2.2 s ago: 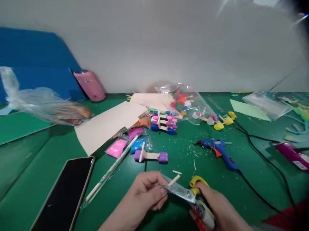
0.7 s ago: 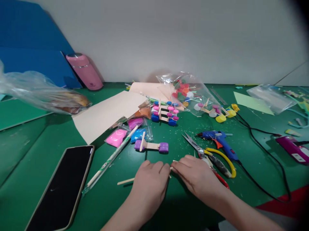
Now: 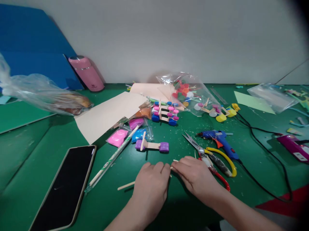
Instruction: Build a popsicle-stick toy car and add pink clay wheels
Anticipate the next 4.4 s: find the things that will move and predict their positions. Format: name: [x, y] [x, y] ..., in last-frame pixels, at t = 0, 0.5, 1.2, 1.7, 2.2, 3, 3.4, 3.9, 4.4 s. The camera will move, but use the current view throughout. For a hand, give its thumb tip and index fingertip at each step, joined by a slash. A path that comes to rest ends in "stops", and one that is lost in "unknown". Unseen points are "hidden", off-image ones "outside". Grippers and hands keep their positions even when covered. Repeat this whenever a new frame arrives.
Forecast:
scissors with red and yellow handles: [206, 157] [206, 157] [206, 157] [206, 157] [206, 157] [206, 157] [206, 157] [206, 158] [204, 164]
long wooden stick: [146, 178] [147, 178] [146, 178] [158, 182] [142, 170] [129, 165] stops
short wooden stick piece: hidden hidden hidden [187, 186] [186, 166] [176, 169] [177, 175] [167, 165] [165, 165]
left hand: [163, 174]/[168, 174] [163, 174]/[168, 174] [162, 172]/[166, 173] [179, 185]/[182, 194] [162, 162]/[165, 165] [175, 168]/[176, 182] [182, 174]/[179, 182] [170, 163]/[170, 171] [167, 163]/[170, 165]
right hand: [175, 169]/[171, 171] [175, 169]/[171, 170] [173, 168]/[169, 169] [185, 187]/[187, 199] [184, 160]/[181, 167] [177, 167]/[171, 168] [200, 169]/[193, 161] [221, 174]/[216, 156] unknown

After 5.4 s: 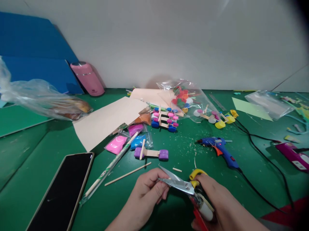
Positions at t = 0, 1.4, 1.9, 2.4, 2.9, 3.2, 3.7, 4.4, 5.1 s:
scissors with red and yellow handles: [197, 195] [205, 174] [204, 182] [198, 200] [198, 202] [201, 206] [209, 173] [208, 167] [208, 167]
long wooden stick: [128, 174] [128, 174] [133, 185] [139, 201] [139, 202] [144, 199] [138, 200] [118, 181] [119, 182]
short wooden stick piece: [160, 180] [152, 180] [152, 180] [152, 180] [152, 180] [152, 180] [152, 180] [152, 180] [157, 179]
left hand: [169, 179]/[170, 189] [147, 172]/[149, 166] [148, 174]/[151, 171] [163, 189]/[172, 189] [163, 191]/[172, 200] [167, 193]/[177, 203] [159, 187]/[166, 186] [140, 169]/[140, 163] [155, 180]/[156, 185]
right hand: [201, 217]/[192, 189] [201, 180]/[203, 168] [200, 193]/[201, 175] [204, 222]/[193, 191] [201, 221]/[192, 196] [198, 227]/[199, 209] [207, 183]/[209, 176] [171, 186]/[164, 179] [170, 177]/[170, 181]

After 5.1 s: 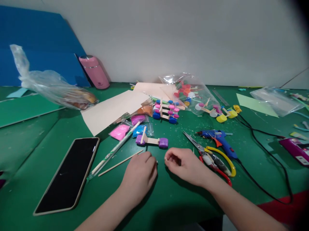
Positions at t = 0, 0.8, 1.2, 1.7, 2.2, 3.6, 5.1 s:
short wooden stick piece: [156, 163] [165, 158] [165, 160] [165, 157] [165, 157] [164, 161] [163, 157]
short wooden stick piece: [167, 160] [170, 157] [170, 157] [170, 156] [167, 156] [167, 157] [171, 151]
left hand: [154, 163]/[154, 168] [167, 159]/[165, 159] [169, 159]/[168, 164] [166, 157]/[166, 166] [166, 157]/[168, 161] [165, 160]/[167, 166] [165, 158]/[168, 164]
right hand: [168, 161]/[167, 164] [168, 155]/[166, 156] [167, 156]/[168, 160] [168, 154]/[167, 155] [169, 152]/[164, 156] [168, 160]/[162, 158] [173, 150]/[171, 151]

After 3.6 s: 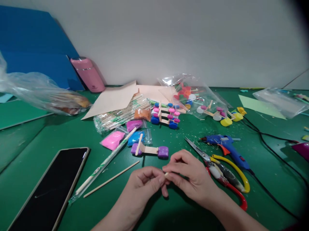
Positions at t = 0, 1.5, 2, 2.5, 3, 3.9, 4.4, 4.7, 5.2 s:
blue hot glue gun: [225, 143] [225, 143] [225, 143] [225, 143] [225, 143] [225, 143] [224, 143] [226, 144] [237, 139]
short wooden stick piece: [165, 176] [162, 172] [161, 173] [164, 175] [162, 175] [162, 170] [167, 174] [163, 172] [161, 172]
short wooden stick piece: [168, 174] [173, 165] [174, 162] [167, 175] [166, 173] [164, 171] [168, 175] [165, 172] [163, 171]
left hand: [165, 175]/[168, 184] [165, 173]/[170, 181] [164, 170]/[167, 178] [168, 177]/[172, 183] [169, 176]/[172, 179] [164, 171]/[169, 179] [164, 180]/[168, 177] [159, 175]/[162, 175] [158, 174]/[161, 172]
right hand: [169, 176]/[162, 173] [175, 163]/[172, 164] [177, 161]/[174, 164] [170, 171]/[165, 173] [169, 173]/[162, 175] [193, 154]/[189, 150] [241, 159]/[245, 150] [233, 157]/[236, 149] [239, 153]/[241, 150]

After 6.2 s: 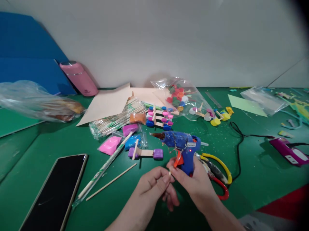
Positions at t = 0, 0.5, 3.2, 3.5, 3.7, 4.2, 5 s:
blue hot glue gun: [183, 144] [177, 145] hidden hidden hidden [205, 170] [200, 166]
short wooden stick piece: [169, 175] [166, 179] [153, 170] stops
left hand: [171, 173]/[173, 183] [168, 174]/[167, 181] [154, 169]/[153, 175] [154, 169]/[153, 174] [154, 169]/[152, 174] [155, 170]/[154, 176] [156, 171]/[154, 176]

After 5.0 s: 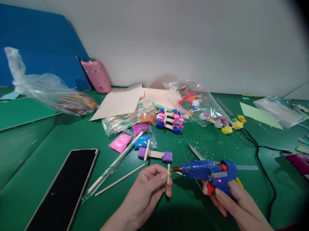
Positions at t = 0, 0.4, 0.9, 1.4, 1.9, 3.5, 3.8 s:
blue hot glue gun: [215, 175] [215, 161] [195, 157] [195, 163] [194, 161] hidden hidden
short wooden stick piece: [168, 174] [171, 177] [176, 184] [172, 175] [175, 173] [165, 168] [166, 168]
left hand: [169, 174]/[168, 179] [172, 176]/[170, 182] [177, 182]/[177, 191] [175, 175]/[176, 176] [176, 178]/[176, 182] [167, 170]/[165, 175] [168, 171]/[166, 176]
right hand: [214, 190]/[208, 197] [206, 177]/[202, 177] [181, 179]/[185, 175] [173, 182]/[179, 182] [173, 179]/[177, 181] unknown

